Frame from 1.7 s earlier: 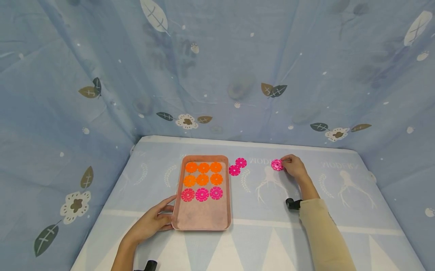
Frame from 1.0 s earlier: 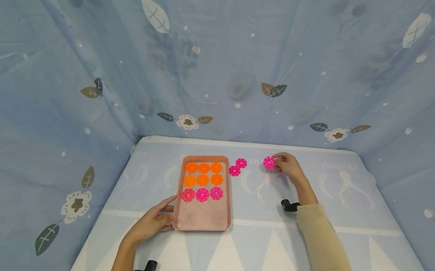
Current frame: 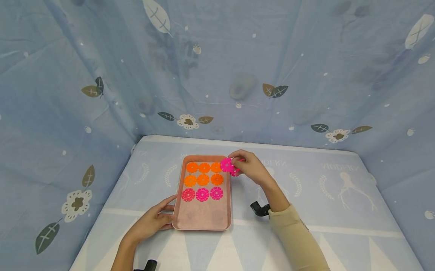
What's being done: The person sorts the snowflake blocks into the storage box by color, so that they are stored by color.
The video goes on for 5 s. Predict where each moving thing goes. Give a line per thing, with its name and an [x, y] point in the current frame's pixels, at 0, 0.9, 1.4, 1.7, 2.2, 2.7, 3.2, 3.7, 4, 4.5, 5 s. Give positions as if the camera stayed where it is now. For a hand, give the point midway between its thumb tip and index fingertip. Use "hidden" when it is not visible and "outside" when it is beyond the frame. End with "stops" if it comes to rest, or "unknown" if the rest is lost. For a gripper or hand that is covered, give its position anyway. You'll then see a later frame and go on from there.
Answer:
pink snowflake block: [227, 165] [188, 186] [184, 204] [186, 211] stops
right hand: [228, 160] [189, 180] [184, 198] [184, 205] [188, 202] [204, 185] [226, 169] [240, 159] [242, 160] stops

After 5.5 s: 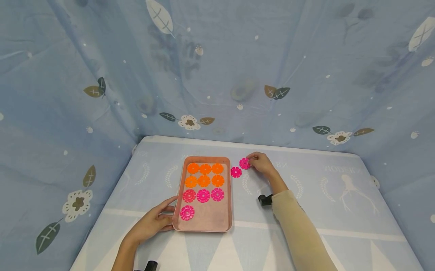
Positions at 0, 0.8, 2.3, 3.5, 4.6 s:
pink snowflake block: [245, 163] [240, 161] [196, 202] [201, 214] [201, 214]
right hand: [247, 160] [241, 157] [194, 197] [210, 188] [236, 172]

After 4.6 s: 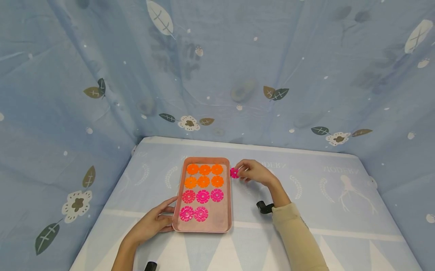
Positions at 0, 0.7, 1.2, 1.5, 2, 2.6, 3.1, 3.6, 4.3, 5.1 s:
pink snowflake block: [235, 173] [236, 172] [236, 172] [236, 173] [236, 173] [237, 170] [228, 168] [210, 186] [213, 210] [217, 212]
right hand: [235, 172] [234, 172] [235, 172] [236, 171] [238, 169] [239, 165] [228, 163] [209, 180] [207, 204] [212, 202]

